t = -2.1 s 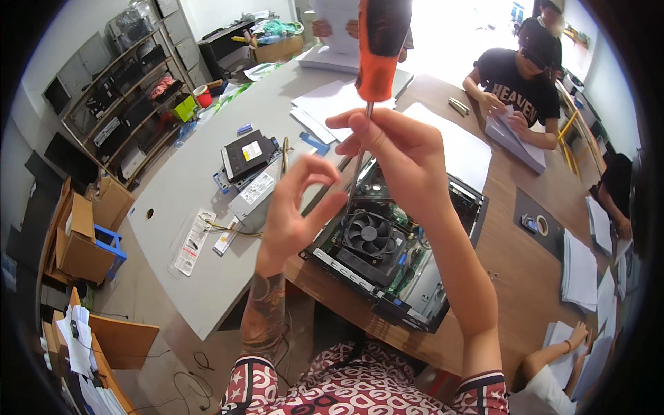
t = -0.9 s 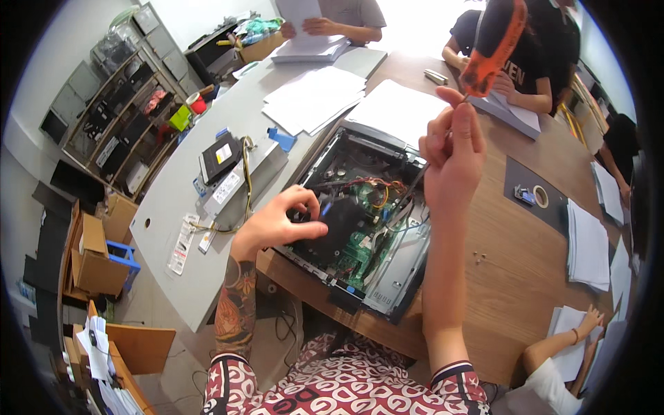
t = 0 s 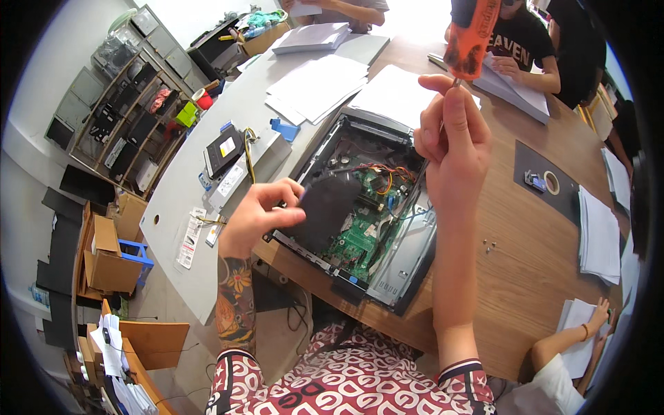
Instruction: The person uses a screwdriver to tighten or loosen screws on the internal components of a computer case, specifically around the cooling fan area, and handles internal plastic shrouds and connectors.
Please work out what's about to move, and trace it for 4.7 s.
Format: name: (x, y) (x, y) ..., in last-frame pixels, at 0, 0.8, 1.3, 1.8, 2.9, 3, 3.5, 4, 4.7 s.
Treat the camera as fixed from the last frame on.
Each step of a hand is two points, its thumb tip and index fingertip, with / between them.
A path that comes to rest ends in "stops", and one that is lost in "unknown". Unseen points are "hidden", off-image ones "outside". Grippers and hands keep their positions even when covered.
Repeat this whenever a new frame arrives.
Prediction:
orange and black screwdriver: (465, 60) (440, 63) (425, 70) (426, 68) (417, 62) (419, 61) (415, 62) (405, 68) (405, 78)
black cooling fan with plastic shroud: (320, 210) (333, 218) (335, 214) (325, 200) (300, 185) (300, 186) (302, 187) (333, 210) (336, 221)
left hand: (302, 217)/(288, 217) (344, 248)/(329, 216) (348, 250)/(334, 231) (328, 204)/(306, 210) (284, 170)/(269, 179) (284, 171)/(270, 181) (285, 167)/(269, 181) (357, 219)/(345, 223) (312, 190)/(322, 186)
right hand: (461, 88)/(419, 77) (439, 91)/(399, 89) (421, 95)/(388, 97) (425, 93)/(390, 97) (420, 84)/(384, 94) (420, 83)/(385, 94) (417, 86)/(383, 96) (408, 92)/(381, 101) (406, 100)/(379, 110)

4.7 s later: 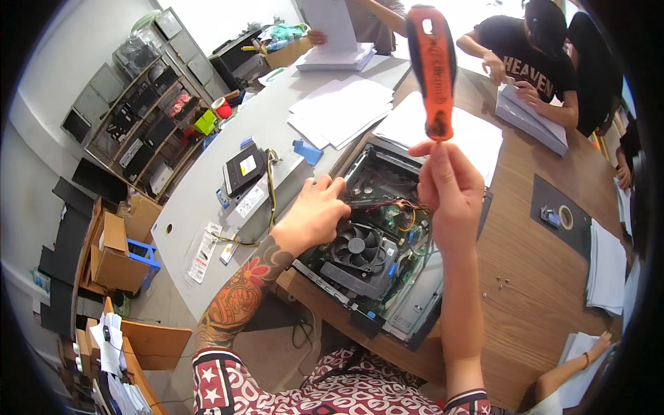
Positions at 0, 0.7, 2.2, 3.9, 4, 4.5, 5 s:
orange and black screwdriver: (439, 122) (426, 123) (423, 124) (457, 116) (451, 117) (439, 124) (428, 119)
left hand: (331, 220)/(342, 216) (331, 214)/(332, 210) (339, 215)/(341, 203) (339, 241)/(350, 222) (350, 278)/(377, 232) (400, 293)/(377, 245) (381, 290)/(359, 279)
right hand: (438, 147)/(411, 153) (423, 148)/(397, 157) (423, 150)/(397, 161) (455, 146)/(423, 155) (451, 148)/(419, 157) (437, 147)/(409, 158) (427, 143)/(403, 156)

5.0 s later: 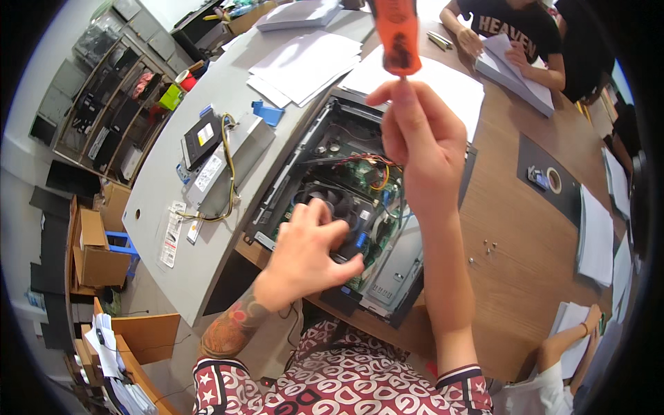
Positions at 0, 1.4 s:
left hand: (357, 260)/(331, 248) (327, 238)/(309, 232)

